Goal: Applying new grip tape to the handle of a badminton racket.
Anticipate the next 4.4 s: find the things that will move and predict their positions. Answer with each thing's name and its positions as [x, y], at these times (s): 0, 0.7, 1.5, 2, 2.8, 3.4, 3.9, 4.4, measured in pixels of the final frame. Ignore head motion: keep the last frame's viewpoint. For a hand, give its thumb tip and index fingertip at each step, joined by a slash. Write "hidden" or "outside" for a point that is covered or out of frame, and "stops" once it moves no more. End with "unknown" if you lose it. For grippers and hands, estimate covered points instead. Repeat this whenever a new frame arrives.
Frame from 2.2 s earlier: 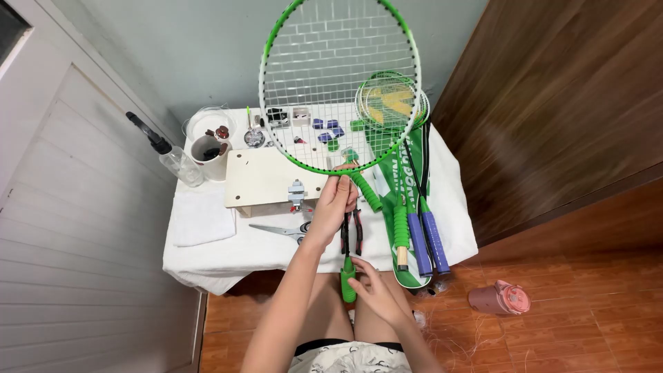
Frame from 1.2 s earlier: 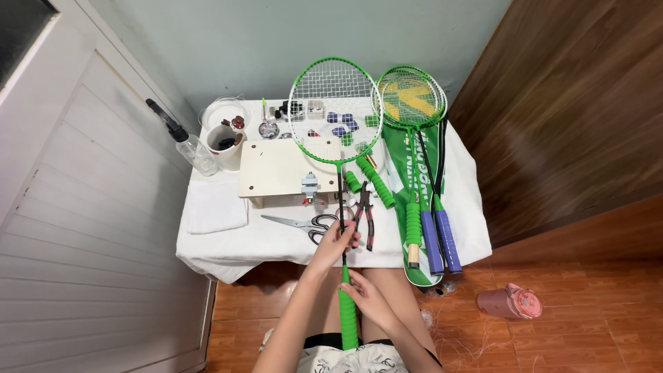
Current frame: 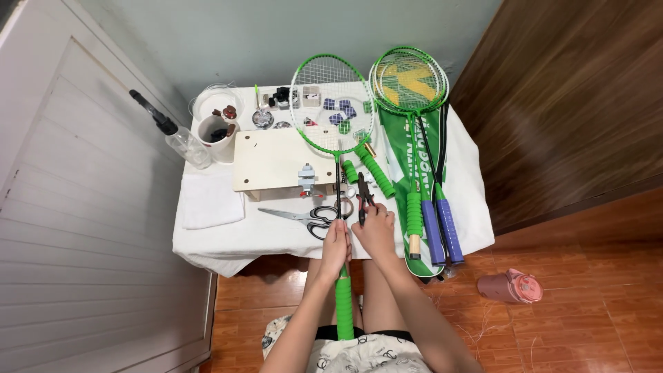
green and white badminton racket: [338, 178] [282, 152] [283, 168] [279, 166] [275, 161] [273, 155] stops
red and black pliers: [366, 197] [394, 210] [390, 157] [387, 151] [389, 161] [423, 129] [409, 105] [407, 111]
green ribbed grip sleeve: [344, 308] [165, 249] [160, 253] [165, 249] [147, 222] [149, 187] stops
left hand: [340, 222]/[346, 233] [243, 183]/[243, 195] [246, 191]/[244, 209] [245, 190]/[238, 211] [232, 183]/[222, 191] [225, 166]/[222, 172] [224, 168]/[222, 176] [224, 165]/[222, 178]
right hand: [358, 225]/[370, 211] [407, 223]/[402, 234] [397, 165]/[397, 178] [392, 163]/[393, 183] [394, 168]/[392, 190] [435, 147]/[447, 172] [420, 120]/[443, 128] [416, 125]/[441, 133]

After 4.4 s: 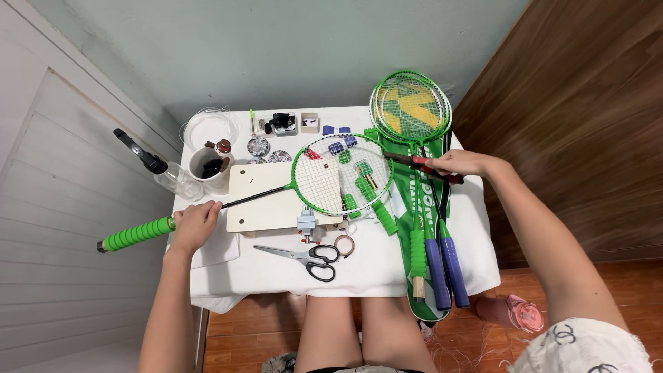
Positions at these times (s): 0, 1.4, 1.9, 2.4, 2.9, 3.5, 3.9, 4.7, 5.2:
green and white badminton racket: [269, 192] [235, 127] [231, 108] [234, 133] [212, 144] [210, 154] [248, 131] [314, 185] [331, 183]
red and black pliers: [420, 164] [352, 229] [327, 235] [332, 273] stops
green ribbed grip sleeve: [136, 234] [267, 335] [313, 334] [328, 325] [346, 318] [380, 277] [388, 281] [387, 293] [387, 293]
left hand: [218, 205]/[215, 217] [259, 234]/[266, 232] [271, 207]/[282, 209] [273, 210]/[285, 215] [255, 211]/[272, 215] [243, 221]/[260, 227] [277, 238]/[288, 242] [337, 322]/[340, 293] [355, 343]/[356, 314]
right hand: [426, 165]/[453, 175] [354, 235]/[364, 228] [326, 238]/[334, 223] [348, 314]/[339, 301] [360, 319]/[348, 314] [385, 288]/[394, 273] [395, 300]/[405, 281] [350, 357]/[348, 346] [364, 349]/[367, 343]

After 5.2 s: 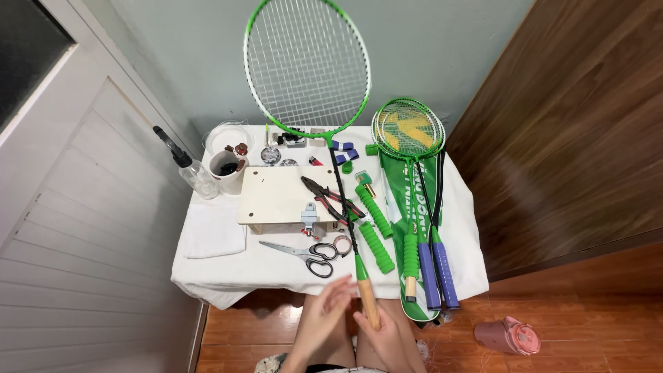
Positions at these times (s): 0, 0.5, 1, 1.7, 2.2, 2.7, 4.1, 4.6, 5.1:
green and white badminton racket: [336, 169] [329, 192] [328, 181] [336, 187] [364, 210] [335, 102] [323, 102] stops
left hand: [349, 300]/[351, 279] [367, 309]/[368, 298] [352, 265]/[354, 277] [352, 272]/[347, 289] [372, 291]/[353, 310] [357, 233]/[358, 212] [352, 221]/[352, 213] stops

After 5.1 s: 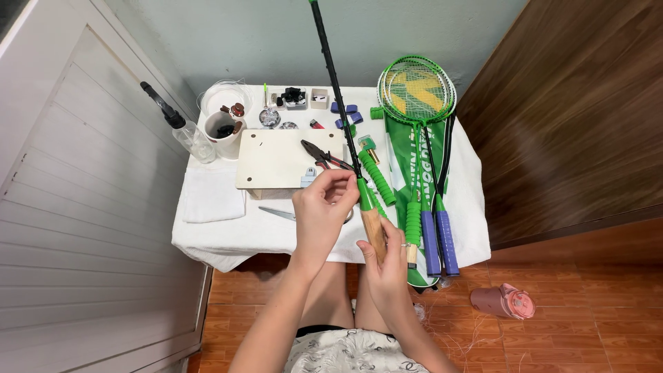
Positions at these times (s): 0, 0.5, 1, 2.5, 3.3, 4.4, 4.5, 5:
green and white badminton racket: [326, 54] [339, 57] [336, 58] [320, 68] [318, 67] [324, 72] [322, 72] [339, 72]
left hand: [354, 181]/[353, 176] [354, 185]/[351, 176] [354, 185]/[350, 176] [345, 183]/[341, 179] [346, 186]/[343, 188] [341, 180]/[346, 182] [340, 180]/[347, 182] [352, 186]/[354, 189]
right hand: [362, 241]/[382, 219] [363, 248]/[374, 224] [360, 248]/[377, 227] [359, 251]/[370, 228] [366, 253]/[366, 234] [374, 247]/[357, 234] [379, 245]/[355, 233] [367, 255]/[362, 230]

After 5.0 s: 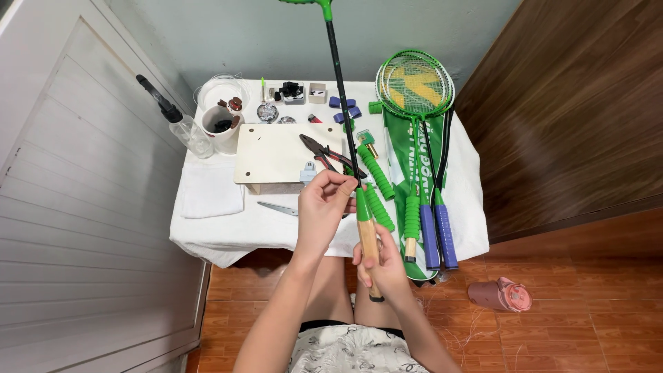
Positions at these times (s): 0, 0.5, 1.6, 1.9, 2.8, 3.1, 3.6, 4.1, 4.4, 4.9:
green and white badminton racket: [337, 64] [349, 65] [362, 54] [362, 55] [360, 62] [349, 58] [346, 48] [340, 48] [306, 59] [361, 55]
left hand: [351, 180]/[353, 183] [347, 178]/[347, 182] [355, 194]/[364, 175] [349, 192]/[362, 174] [346, 191]/[358, 175] [361, 192]/[369, 181] [357, 173]/[359, 162] [355, 178]/[358, 173] [345, 171]/[348, 173] [351, 184]/[358, 175]
right hand: [365, 249]/[361, 224] [375, 240]/[343, 231] [404, 235]/[369, 239] [403, 236]/[367, 241] [399, 235]/[361, 233] [399, 233]/[357, 233] [402, 230]/[359, 232] [365, 235]/[365, 220] [382, 226]/[371, 214] [390, 234]/[371, 219]

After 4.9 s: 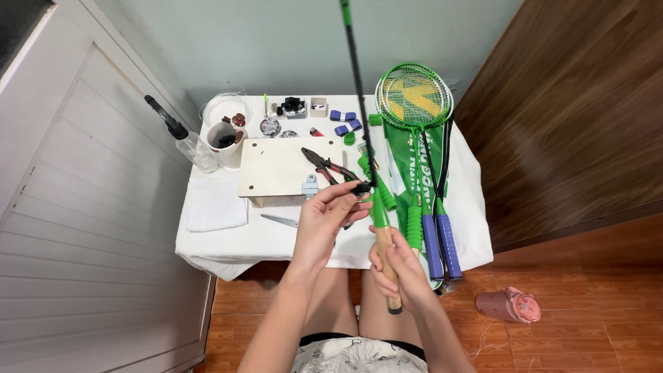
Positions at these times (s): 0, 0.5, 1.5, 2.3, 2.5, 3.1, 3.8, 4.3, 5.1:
green and white badminton racket: [356, 70] [348, 74] [322, 81] [340, 75] [339, 76] [329, 81] [312, 78] [300, 84] [311, 85]
left hand: [349, 194]/[356, 185] [366, 205]/[360, 180] [349, 194]/[354, 194] [364, 201]/[363, 184] [356, 197]/[360, 192] [345, 187]/[352, 186] [345, 197]/[342, 186] [349, 192]/[343, 187] [346, 192]/[344, 185]
right hand: [389, 243]/[371, 228] [390, 249]/[371, 233] [392, 240]/[370, 228] [396, 251]/[360, 240] [389, 248]/[358, 234] [391, 238]/[355, 231] [370, 251]/[380, 218] [369, 250]/[383, 217] [368, 259]/[378, 224]

